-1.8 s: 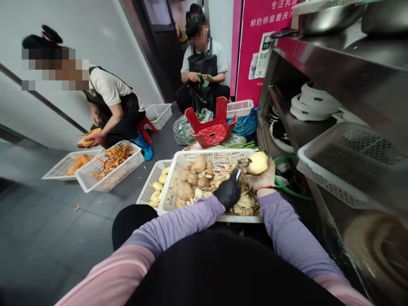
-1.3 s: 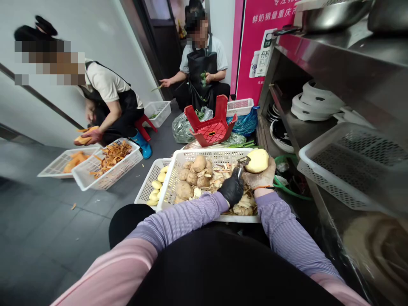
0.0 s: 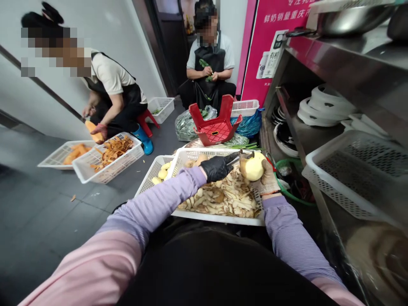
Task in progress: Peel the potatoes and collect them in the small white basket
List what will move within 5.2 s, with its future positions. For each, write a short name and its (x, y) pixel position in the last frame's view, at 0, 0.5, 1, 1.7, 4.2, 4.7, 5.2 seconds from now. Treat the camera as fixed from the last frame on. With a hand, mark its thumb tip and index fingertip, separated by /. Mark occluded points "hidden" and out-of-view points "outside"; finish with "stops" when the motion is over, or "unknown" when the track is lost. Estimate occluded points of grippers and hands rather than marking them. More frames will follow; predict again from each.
metal vegetable peeler: hidden (234, 157) (238, 181) (240, 182) (243, 187) (242, 186) (239, 154)
right hand: (260, 161)/(255, 154) (272, 158)/(263, 152) (261, 160)/(252, 158) (268, 160)/(258, 158) (260, 160)/(267, 155) unknown

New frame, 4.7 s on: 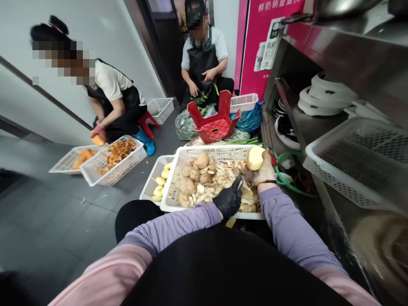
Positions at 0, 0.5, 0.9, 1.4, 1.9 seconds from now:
metal vegetable peeler: (242, 181) (237, 149) (239, 165) (235, 149) (246, 151)
left hand: (239, 188)/(239, 173) (237, 162)/(234, 150) (243, 175)/(240, 161) (239, 161)/(237, 150) (245, 166)/(242, 154)

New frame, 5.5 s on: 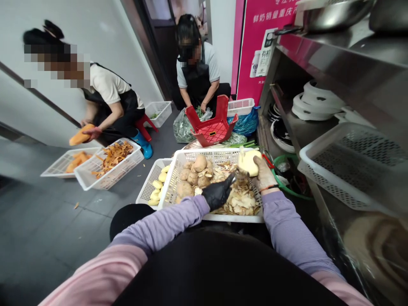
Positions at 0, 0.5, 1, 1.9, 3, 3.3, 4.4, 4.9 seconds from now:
metal vegetable peeler: (237, 176) (240, 177) (243, 178) (243, 193) (129, 179) (153, 175) (177, 181) (208, 187)
large oval potato: (249, 162) (258, 158) (258, 158) (252, 164) (168, 189) (147, 195) stops
smaller oval potato: hidden hidden hidden hidden hidden hidden (216, 188) (226, 190)
right hand: (258, 156)/(257, 153) (262, 155)/(260, 150) (264, 153)/(259, 152) (260, 158)/(253, 157) (168, 167)/(170, 169) (228, 202)/(228, 198) (212, 196)/(213, 183) (224, 199)/(223, 187)

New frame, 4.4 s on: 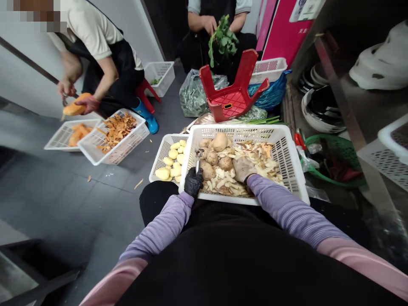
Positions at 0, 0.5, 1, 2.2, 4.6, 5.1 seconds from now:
metal vegetable peeler: (198, 160) (235, 168) (236, 144) (243, 140) (278, 156) (278, 145)
smaller oval potato: (238, 167) (260, 172) (269, 166) (282, 158) (294, 147) (286, 150)
left hand: (203, 167)/(201, 171) (226, 166)/(228, 160) (239, 142)/(238, 140) (243, 137)/(244, 134) (282, 170)/(278, 157) (276, 172)/(271, 152)
right hand: (234, 176)/(234, 163) (259, 183)/(254, 169) (265, 175)/(265, 154) (277, 166)/(274, 146) (306, 139)/(295, 136) (299, 143)/(292, 142)

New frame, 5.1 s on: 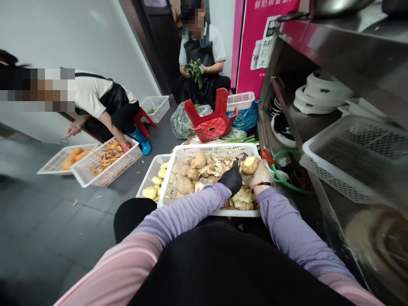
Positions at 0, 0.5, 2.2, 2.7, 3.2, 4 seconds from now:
metal vegetable peeler: (240, 161) (248, 169) (248, 182) (248, 187) (251, 180) (242, 168)
left hand: (240, 184)/(236, 167) (241, 190)/(241, 168) (242, 192)/(241, 174) (243, 191)/(243, 175) (244, 189)/(244, 170) (235, 189)/(237, 170)

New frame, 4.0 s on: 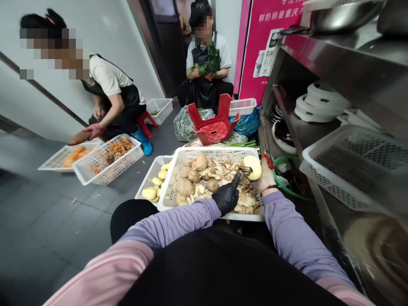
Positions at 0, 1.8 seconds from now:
metal vegetable peeler: (243, 172) (246, 159)
left hand: (236, 191)/(238, 173) (242, 174)/(241, 160)

